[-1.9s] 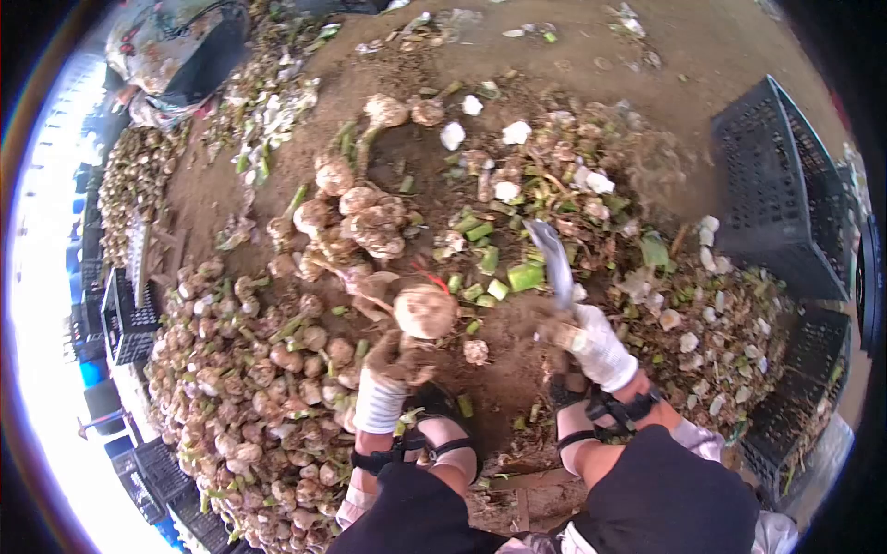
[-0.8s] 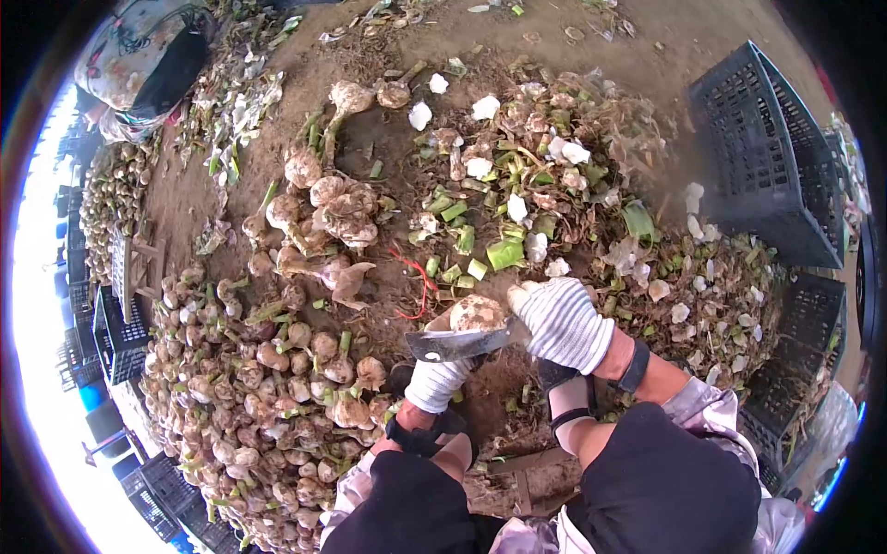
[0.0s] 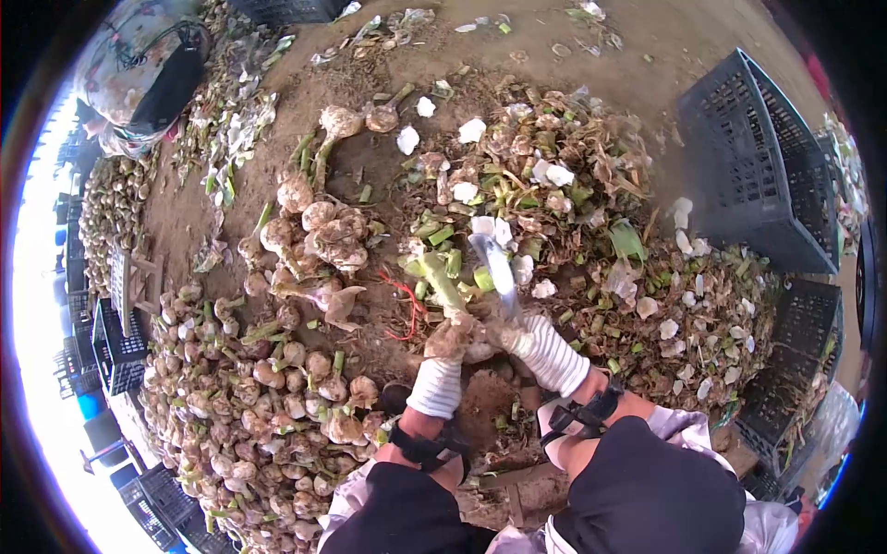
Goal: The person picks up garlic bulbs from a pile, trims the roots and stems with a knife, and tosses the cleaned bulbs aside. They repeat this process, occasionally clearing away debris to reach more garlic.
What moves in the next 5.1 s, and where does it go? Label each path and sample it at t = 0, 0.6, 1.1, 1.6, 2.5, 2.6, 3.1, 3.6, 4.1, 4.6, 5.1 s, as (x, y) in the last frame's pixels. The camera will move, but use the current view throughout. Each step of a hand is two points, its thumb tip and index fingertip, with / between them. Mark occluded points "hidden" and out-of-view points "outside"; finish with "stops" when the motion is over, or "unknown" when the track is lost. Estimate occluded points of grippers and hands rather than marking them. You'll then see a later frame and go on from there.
curved knife: (499, 273) hidden hidden (459, 341) (464, 347) (577, 273) (494, 264) (480, 314) (483, 316) (487, 318) (491, 320)
garlic bulb with thick green stem: (473, 339) (417, 351) hidden hidden hidden hidden hidden hidden hidden hidden hidden
dirty garlic bulb: hidden hidden hidden (365, 334) (466, 351) (446, 361) (460, 344) (396, 337) hidden hidden hidden
garlic bulb with loose husk: (337, 303) (337, 303) (337, 303) (337, 303) (337, 303) (337, 303) (337, 303) (337, 303) (343, 302) (350, 301) (435, 328)
left hand: (446, 315)/(452, 306) (427, 342)/(426, 337) (274, 348)/(255, 320) (357, 337)/(352, 313) (468, 354)/(476, 344) (451, 349)/(462, 343) (448, 329)/(450, 320) (398, 335)/(391, 322) (329, 317)/(320, 279) (330, 308)/(337, 284) (443, 339)/(423, 302)
right hand: (493, 329)/(487, 330) (540, 331)/(545, 317) (536, 319)/(538, 301) (495, 353)/(491, 323) (533, 326)/(527, 311) (584, 301)/(580, 291) (487, 333)/(482, 332) (505, 331)/(506, 308) (530, 317)/(533, 298) (545, 334)/(550, 314) (488, 347)/(492, 309)

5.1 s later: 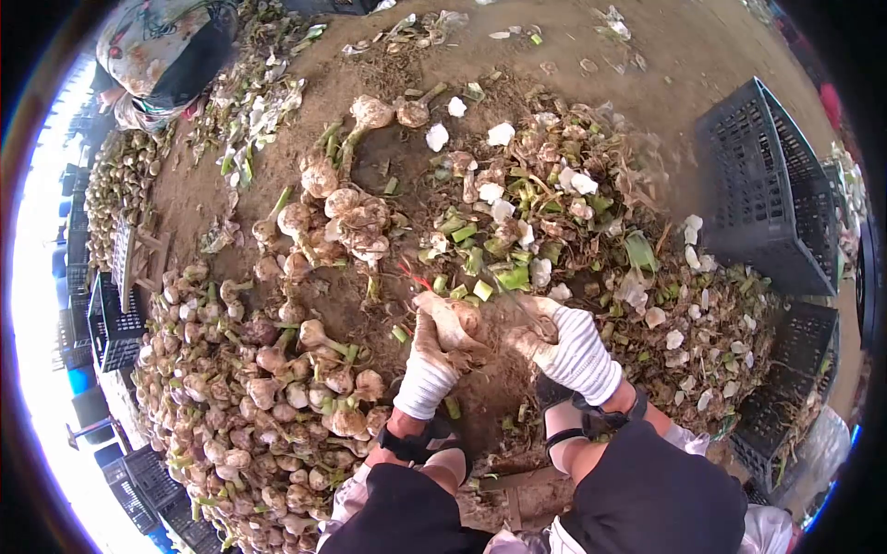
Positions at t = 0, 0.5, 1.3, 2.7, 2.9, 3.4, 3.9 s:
curved knife: (516, 316) (580, 217) (462, 364) (488, 323) (495, 313) (512, 286) (531, 255)
garlic bulb with loose husk: (455, 323) (461, 328) (482, 340) (441, 338) (330, 354) hidden hidden
left hand: (465, 333)/(444, 296) (471, 333)/(458, 306) (494, 354)/(482, 318) (443, 335)/(440, 320) (343, 355)/(329, 340) (272, 313)/(267, 292) (490, 356)/(496, 312)
right hand: (512, 342)/(516, 306) (588, 278)/(593, 261) (523, 355)/(526, 335) (523, 335)/(520, 312) (576, 319)/(577, 309) (573, 315)/(572, 305) (533, 337)/(526, 324)

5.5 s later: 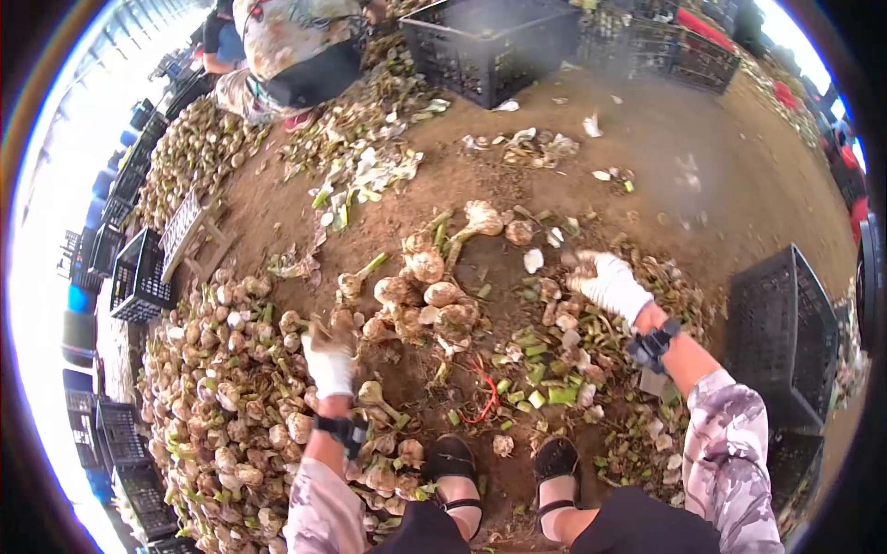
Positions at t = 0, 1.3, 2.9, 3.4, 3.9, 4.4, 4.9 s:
curved knife: hidden (633, 283) (500, 365) (547, 385) (525, 423) (535, 422) (535, 412)
large garlic bulb: hidden (538, 365) (543, 361) (527, 394) (546, 403) (544, 405) (542, 398)
left hand: (330, 324)/(324, 315) (423, 365)/(405, 346) (389, 391)/(387, 374) (511, 404)/(510, 367) (536, 410)/(540, 394) (532, 416)/(537, 409) (538, 425)/(541, 396)
right hand: (571, 281)/(567, 262) (613, 301)/(615, 270) (539, 387)/(544, 353) (567, 415)/(578, 387) (577, 434)/(583, 414) (588, 421)/(591, 406) (589, 421)/(592, 406)

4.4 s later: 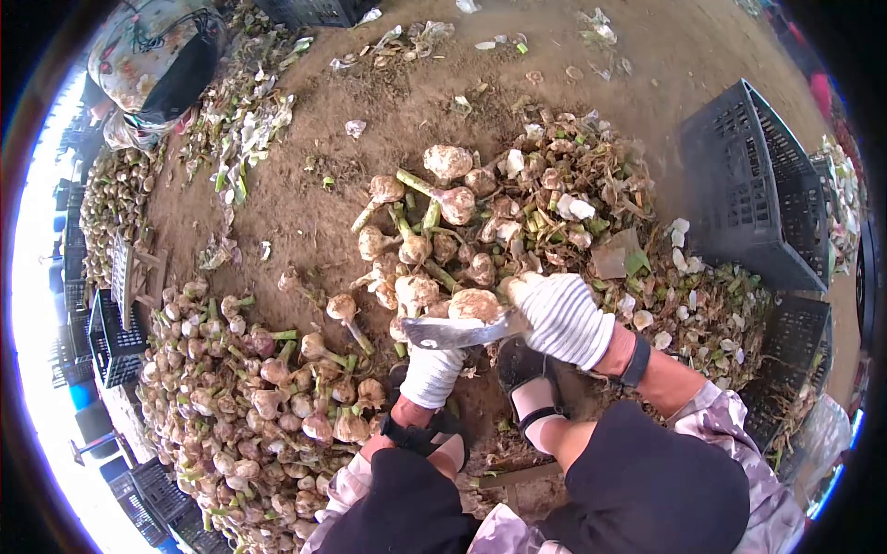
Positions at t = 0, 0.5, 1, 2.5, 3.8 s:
curved knife: (457, 332) (452, 321) (539, 261) (433, 254) (428, 335)
large garlic bulb: (474, 309) (464, 302) (465, 344) hidden hidden
round garlic bulb: (480, 267) (480, 267) (480, 267) (476, 271) (461, 308)
left hand: (465, 324)/(470, 315) (469, 334)/(465, 299) (466, 332)/(470, 311) (300, 318)/(285, 302) (453, 331)/(450, 304)
right hand: (524, 317)/(521, 299) (524, 318)/(522, 298) (585, 280)/(587, 276) (477, 279)/(487, 251) (494, 341)/(492, 308)

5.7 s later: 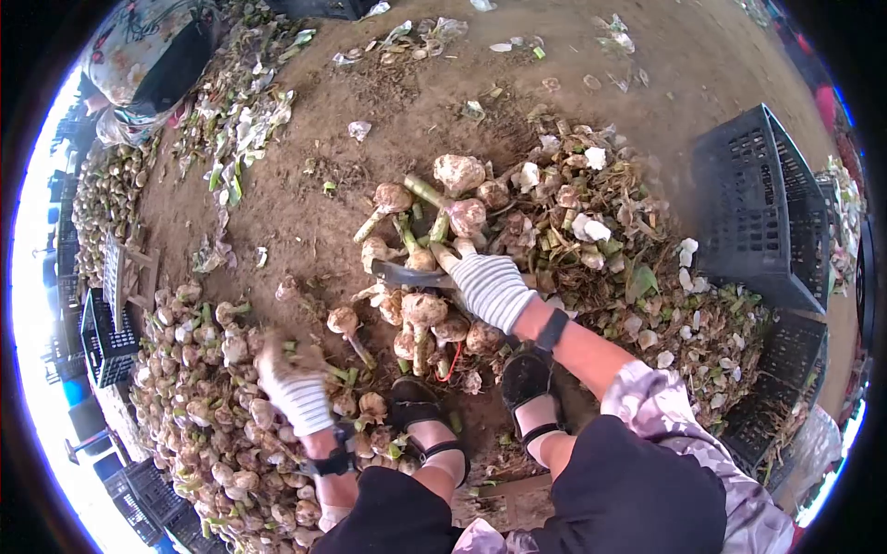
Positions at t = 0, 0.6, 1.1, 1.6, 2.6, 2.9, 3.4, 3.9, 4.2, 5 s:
curved knife: (412, 276) (619, 233) (550, 304) (468, 378) (597, 253) (509, 299) (503, 271) (538, 243) (506, 282) (597, 262)
large lumpy garlic bulb: (424, 307) (434, 303) (389, 300) (467, 327) (439, 358) (443, 347) (475, 347) (479, 339) (488, 338) (512, 346)
left hand: (298, 343)/(277, 335) (441, 313)/(428, 284) (423, 293)/(429, 276) (464, 349)/(467, 323) (430, 362)/(440, 342) (447, 349)/(450, 326) (433, 334)/(414, 308) (447, 337)/(467, 329) (453, 327)/(476, 323) (449, 343)/(459, 340)
right hand: (465, 278)/(451, 251) (598, 315)/(577, 290) (828, 400)/(835, 396) (543, 382)/(542, 351) (605, 289)/(605, 273) (508, 338)/(506, 319) (489, 361)/(480, 326) (501, 333)/(498, 325) (498, 347)/(493, 315) (577, 352)/(561, 347)

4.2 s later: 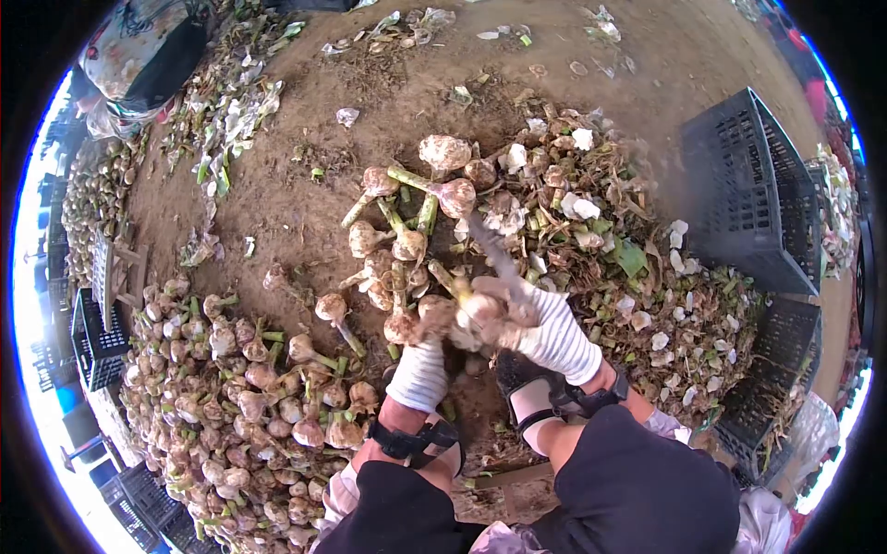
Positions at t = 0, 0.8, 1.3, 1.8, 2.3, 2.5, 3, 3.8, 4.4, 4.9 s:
curved knife: (496, 256) (589, 231) (496, 220) (424, 216) (454, 195) (450, 278) (429, 363) (478, 248) (474, 287) (486, 243)
large lumpy garlic bulb: (480, 319) (513, 326) (838, 359) hidden hidden hidden hidden hidden hidden hidden
pinkish garlic bulb with long stem: (456, 197) (456, 197) (456, 195) (457, 194) (441, 301) (436, 313) (454, 326) (470, 331) (414, 321) hidden
brownish garlic bulb with stem: (476, 318) (476, 318) (476, 318) (476, 318) (476, 318) (476, 318) (476, 318) (476, 318) (476, 318) (480, 299)
left hand: (444, 305)/(467, 302) (440, 321)/(450, 320) (424, 302)/(438, 309) (443, 318)/(449, 311) (440, 303)/(411, 249) (440, 327)/(435, 295) (462, 339)/(459, 315) (443, 324)/(455, 282) (421, 311)/(415, 296) (376, 344)/(358, 304)
right hand: (491, 323)/(484, 291) (573, 323)/(556, 320) (825, 365)/(829, 361) (486, 228)/(468, 183) (454, 268)/(454, 274) (467, 314)/(478, 277) (503, 350)/(498, 320) (469, 321)/(472, 308) (509, 297)/(507, 279) (472, 308)/(471, 282)

